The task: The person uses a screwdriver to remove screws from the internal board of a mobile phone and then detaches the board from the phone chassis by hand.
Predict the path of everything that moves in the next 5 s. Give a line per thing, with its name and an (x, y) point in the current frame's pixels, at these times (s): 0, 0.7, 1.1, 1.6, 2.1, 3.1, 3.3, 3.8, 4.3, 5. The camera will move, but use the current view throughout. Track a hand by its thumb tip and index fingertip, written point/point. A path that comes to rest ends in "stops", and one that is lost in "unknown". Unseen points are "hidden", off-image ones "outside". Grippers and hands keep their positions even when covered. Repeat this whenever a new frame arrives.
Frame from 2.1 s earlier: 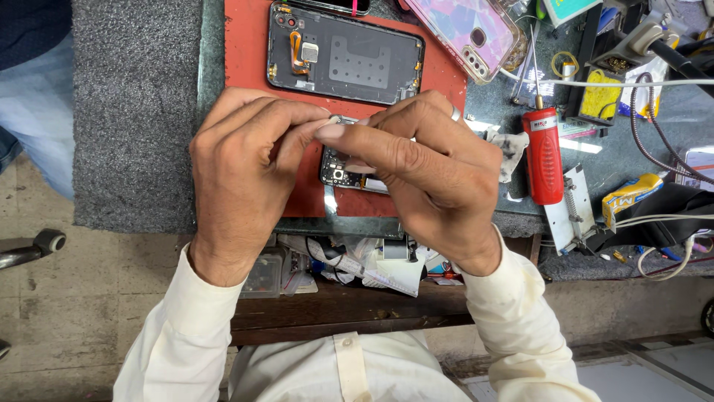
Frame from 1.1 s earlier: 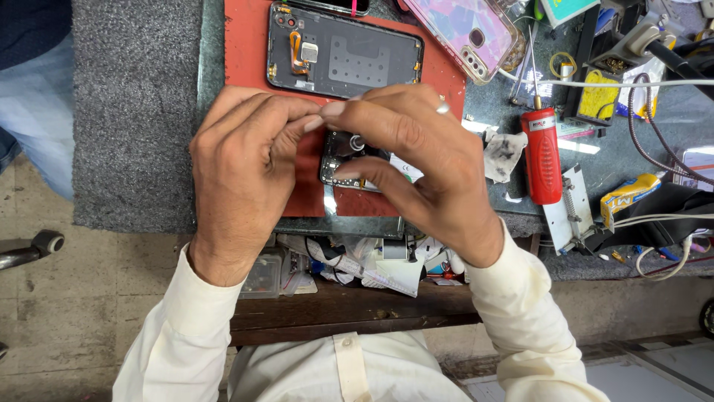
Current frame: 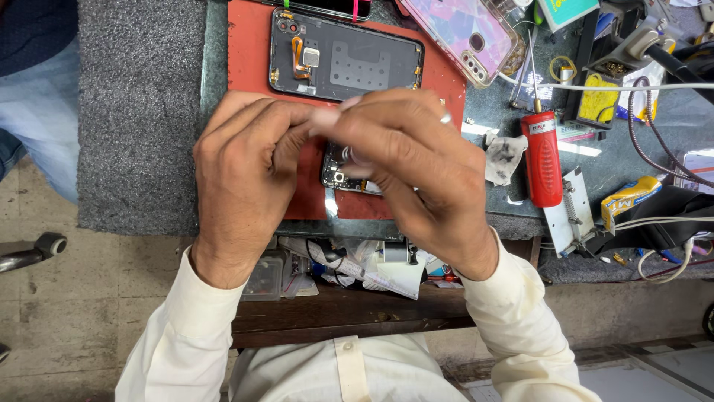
gray precision screwdriver with red cap: (348, 154) (364, 149) (365, 150) (360, 153) (410, 126) (487, 146) (488, 148) (480, 147) (410, 189) (370, 182)
open phone chassis with battery: (368, 179) (377, 175) (376, 177) (389, 172) (385, 165) (397, 164) (397, 164) (397, 164) (391, 157) (382, 151)
left hand: (314, 122)/(315, 115) (320, 124)/(318, 118) (323, 125)/(321, 117) (324, 125)/(320, 115) (332, 131)/(324, 124) (357, 101)/(350, 98) (379, 85)/(376, 75) (364, 66)/(359, 62) (328, 128)/(334, 115) (325, 135)/(330, 119)
right hand: (355, 165)/(328, 117) (358, 164)/(341, 119) (357, 163)/(340, 120) (360, 167)/(345, 116) (394, 134)/(442, 91) (476, 145)/(554, 121) (479, 146)/(554, 127) (472, 150)/(541, 128) (399, 193)/(449, 161) (355, 187)/(384, 150)

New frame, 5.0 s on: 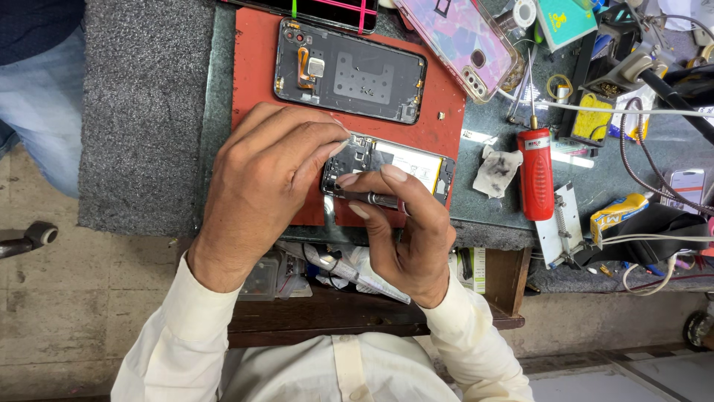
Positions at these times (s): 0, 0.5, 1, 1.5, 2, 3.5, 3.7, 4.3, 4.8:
gray precision screwdriver with red cap: (375, 199) (379, 203) (366, 203) (350, 203) (369, 186) (428, 163) (421, 165) (411, 203) (406, 202)
open phone chassis with battery: (388, 168) (388, 159) (415, 170) (438, 173) (400, 191) (406, 190) (401, 185) stops
left hand: (332, 148)/(338, 134) (329, 148)/(338, 134) (327, 151)/(337, 136) (328, 156)/(340, 137) (335, 152)/(341, 139) (355, 168)/(346, 145) (359, 176)/(351, 156) (343, 146)/(324, 152) (322, 132)/(308, 144)
right hand: (359, 201)/(391, 172) (316, 211)/(334, 178) (330, 218)/(305, 194) (362, 210)/(327, 175) (343, 218)/(316, 185) (409, 173)/(470, 129) (408, 170)/(472, 128) (397, 203)/(429, 173) (393, 202)/(421, 174)

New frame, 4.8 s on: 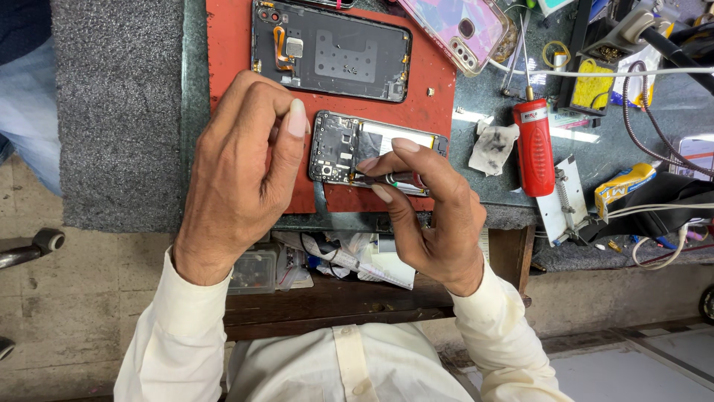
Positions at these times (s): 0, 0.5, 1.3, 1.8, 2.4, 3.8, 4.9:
gray precision screwdriver with red cap: (393, 179) (389, 185) (383, 197) (389, 184) (391, 196) (434, 165) (460, 129)
open phone chassis with battery: (377, 151) (376, 153) (382, 152) (384, 143) (387, 150) (390, 153) (392, 155)
left hand: (300, 111)/(288, 125) (324, 134)/(316, 130) (329, 137)/(327, 125) (326, 142)/(331, 129) (330, 148)/(333, 132) (334, 148)/(334, 134) (360, 76)/(368, 62)
right hand: (381, 181)/(404, 147) (347, 196)/(365, 178) (393, 196)/(371, 164) (392, 192)/(375, 155) (382, 185)/(373, 153) (422, 172)/(483, 127) (457, 136)/(480, 138)

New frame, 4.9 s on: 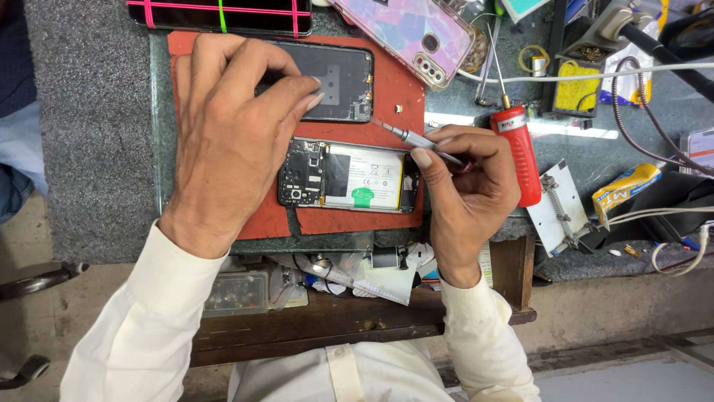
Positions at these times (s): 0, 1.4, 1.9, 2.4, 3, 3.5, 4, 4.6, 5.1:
gray precision screwdriver with red cap: (422, 143) (377, 163) (384, 165) (418, 154) (450, 123) (433, 114) (423, 117) stops
open phone chassis with battery: (349, 176) (352, 176) (355, 179) (353, 176) (353, 176) (353, 176) (346, 186) (375, 152) (367, 175)
black internal board cover with foil flap: (306, 172) (312, 173) (314, 176) (276, 182) (227, 153) (217, 154) stops
left hand: (308, 104)/(311, 91) (305, 220)/(310, 134) (303, 215)/(318, 122) (253, 170)/(234, 137) (220, 169)/(197, 122) (303, 227)/(274, 148) (311, 223)/(312, 156) (371, 162)/(378, 107) (362, 167)/(362, 110)
right hand: (420, 151)/(443, 151) (380, 163)/(376, 152) (388, 164)/(388, 152) (422, 154)/(423, 132) (453, 136)/(460, 128) (445, 130)/(452, 116) (364, 199)/(380, 145) (410, 166)/(412, 128) (401, 168)/(423, 148)

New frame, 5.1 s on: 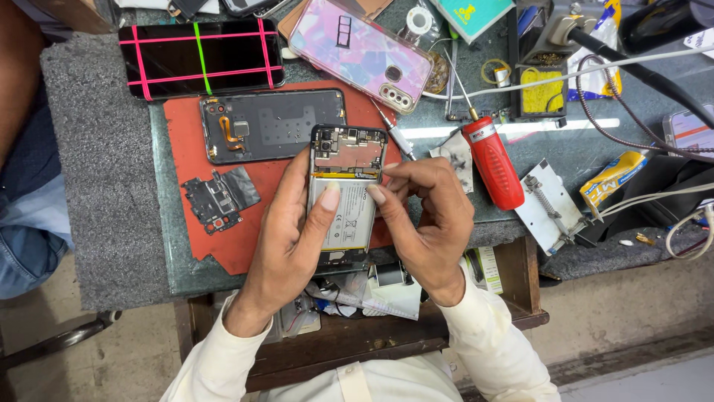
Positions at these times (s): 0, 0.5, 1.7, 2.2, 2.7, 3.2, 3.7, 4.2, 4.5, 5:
left hand: (333, 193)/(331, 142) (333, 200)/(325, 145) (333, 205)/(321, 146) (335, 207)/(322, 149) (339, 209)/(327, 152) (338, 211)/(328, 153) (337, 209)/(329, 152) (335, 210)/(325, 151) (334, 210)/(321, 152) (336, 212)/(326, 160)
right hand: (376, 189)/(392, 168) (368, 191)/(380, 175) (363, 202)/(378, 180) (363, 202)/(375, 180) (368, 201)/(377, 182) (367, 203)/(379, 188) (363, 208)/(388, 186) (378, 200)/(406, 179) (384, 203)/(404, 177) (375, 200)/(405, 156)

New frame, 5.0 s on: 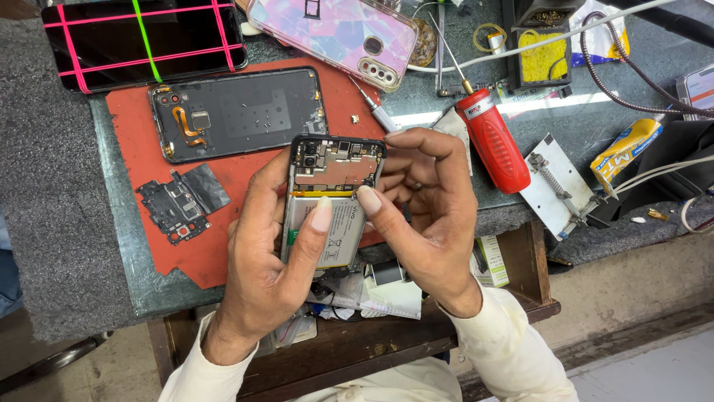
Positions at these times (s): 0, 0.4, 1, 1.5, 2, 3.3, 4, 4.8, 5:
left hand: (322, 211)/(306, 151) (330, 216)/(310, 167) (335, 215)/(309, 174) (335, 214)/(316, 167) (339, 216)/(316, 164) (338, 219)/(316, 161) (339, 215)/(312, 158) stops
right hand: (366, 194)/(398, 140) (362, 203)/(397, 145) (358, 211)/(389, 160) (358, 206)/(387, 156) (359, 204)/(391, 158) (366, 199)/(401, 162) (365, 201)/(393, 158) stops

